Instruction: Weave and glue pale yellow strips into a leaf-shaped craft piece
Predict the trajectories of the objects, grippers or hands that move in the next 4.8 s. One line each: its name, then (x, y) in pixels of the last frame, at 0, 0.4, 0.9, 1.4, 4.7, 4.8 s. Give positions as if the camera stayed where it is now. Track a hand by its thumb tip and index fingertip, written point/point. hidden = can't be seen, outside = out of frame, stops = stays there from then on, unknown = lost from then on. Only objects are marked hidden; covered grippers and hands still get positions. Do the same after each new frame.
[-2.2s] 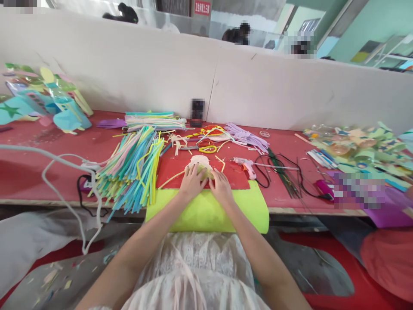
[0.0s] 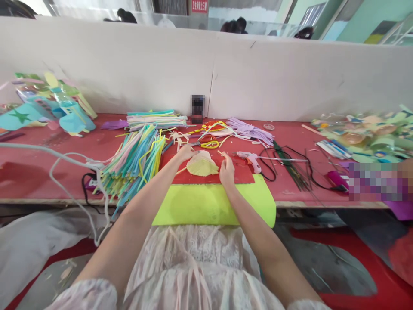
yellow and cream woven leaf piece: (202, 164) (202, 160) (209, 129) (202, 141) (189, 150) (190, 150)
pale yellow pipe cleaner end: (180, 171) (177, 174) (215, 166) hidden (210, 144) (210, 144)
left hand: (199, 150)/(197, 147) (205, 143)/(204, 145) (199, 121)/(197, 119) (191, 141)/(192, 140) (187, 150)/(188, 146) (187, 149)/(189, 147)
right hand: (226, 160)/(224, 152) (226, 159)/(224, 154) (233, 154)/(226, 150) (209, 142)/(209, 139) (214, 144)/(216, 140) (212, 146)/(213, 144)

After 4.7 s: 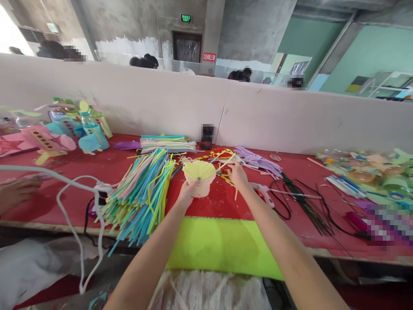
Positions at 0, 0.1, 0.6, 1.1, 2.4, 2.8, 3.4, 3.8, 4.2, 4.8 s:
yellow and cream woven leaf piece: (199, 177) (200, 177) (208, 185) (212, 195) stops
left hand: (198, 177)/(198, 173) (197, 176)/(199, 174) (200, 179)/(201, 178) (168, 184)/(162, 177) (159, 182)/(156, 179) (160, 182)/(157, 180) (161, 182)/(158, 179) (166, 178)/(159, 175) (173, 168)/(168, 163) (170, 169)/(164, 162)
right hand: (224, 172)/(225, 168) (222, 174)/(223, 172) (218, 182)/(217, 183) (223, 188)/(224, 195) unknown

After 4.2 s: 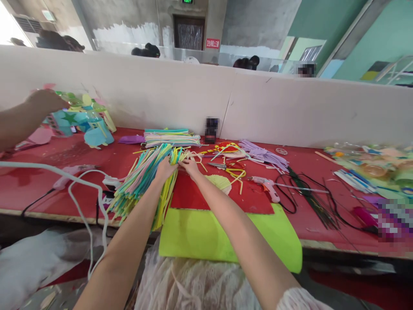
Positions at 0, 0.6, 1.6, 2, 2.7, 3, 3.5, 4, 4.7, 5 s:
small bunch of yellow and teal pipe cleaners: (174, 159) (174, 161) (209, 141) (225, 153) (218, 191) (211, 195) (211, 195) (211, 194) (217, 188) (223, 182)
left hand: (177, 162)/(173, 158) (175, 163)/(169, 157) (175, 165)/(171, 160) (180, 148)/(181, 139) (218, 188)/(218, 199) (212, 197)/(210, 204) (212, 198)/(211, 202) (211, 193)/(212, 200) (211, 195)/(213, 193) (210, 190)/(210, 193)
right hand: (179, 159)/(178, 159) (176, 161)/(177, 161) (229, 126)/(226, 131) (248, 137)/(247, 141) (235, 173)/(235, 179) (229, 180)/(230, 181) (222, 185)/(220, 182) (219, 186)/(218, 184) (219, 184)/(219, 184) (222, 180)/(220, 182)

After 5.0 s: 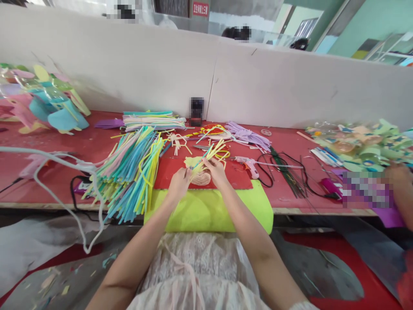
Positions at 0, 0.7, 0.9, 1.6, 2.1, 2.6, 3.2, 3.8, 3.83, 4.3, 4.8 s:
small bunch of yellow and teal pipe cleaners: (204, 161) (172, 164) (164, 168) (159, 173) (161, 157) (160, 160) (162, 156) (157, 172) stops
left hand: (192, 170)/(193, 173) (138, 151)/(139, 152) (146, 158)/(141, 154) (155, 163)/(151, 158) (166, 170)/(166, 164) (163, 167)/(157, 165) (160, 160)/(160, 159) (193, 169)/(195, 168) (192, 168)/(194, 167) (190, 160)/(191, 158) (194, 162)/(195, 160)
right hand: (203, 159)/(202, 162) (175, 147)/(177, 150) (165, 156)/(168, 148) (158, 170)/(158, 162) (167, 170)/(161, 165) (197, 166)/(191, 166) (202, 162)/(199, 159) (223, 154)/(216, 159) (225, 154)/(219, 158) (221, 155)/(215, 158) (201, 163)/(202, 163)

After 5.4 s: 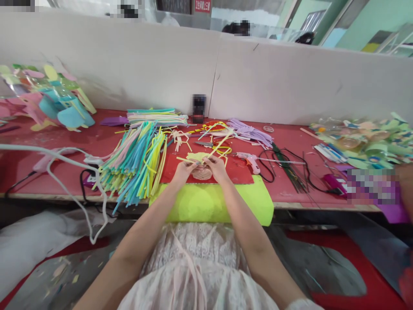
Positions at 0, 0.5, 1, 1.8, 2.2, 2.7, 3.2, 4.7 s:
long pale yellow pipe cleaner: (204, 161) (206, 160) (211, 158) (219, 160) (220, 160) (218, 159) (218, 159) (219, 153)
left hand: (198, 160)/(199, 159) (194, 159)/(193, 157) (199, 166)/(198, 158) (200, 173)/(204, 169) (196, 173)/(201, 168) (202, 182)/(203, 168) (202, 182)/(202, 168) (201, 168)/(205, 166)
right hand: (203, 159)/(204, 161) (206, 156)/(207, 159) (209, 156)/(209, 159) (208, 164)/(208, 167) (214, 159)/(213, 165) (214, 158)/(215, 166) (214, 157)/(216, 165) (215, 155)/(215, 161)

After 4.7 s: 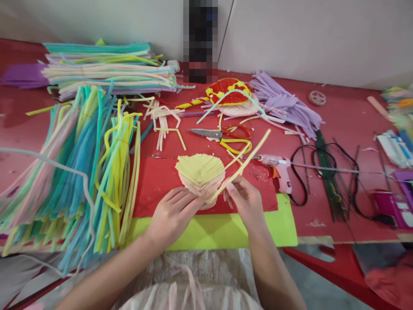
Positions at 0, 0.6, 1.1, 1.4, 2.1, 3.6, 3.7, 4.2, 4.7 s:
long pale yellow pipe cleaner: (234, 177) (228, 172) (237, 179) (245, 184) (238, 182) (236, 169) stops
left hand: (198, 205)/(205, 201) (210, 218)/(217, 213) (206, 211)/(211, 213) (206, 215)/(214, 218) (196, 208)/(205, 207) (203, 209)/(203, 184) (203, 210)/(206, 186) stops
right hand: (225, 184)/(224, 189) (210, 199)/(214, 203) (212, 211)/(215, 206) (213, 212)/(216, 210) (220, 188)/(218, 190) (218, 173)/(220, 178) (218, 173)/(221, 179) (220, 172)/(223, 178) (224, 172)/(227, 179)

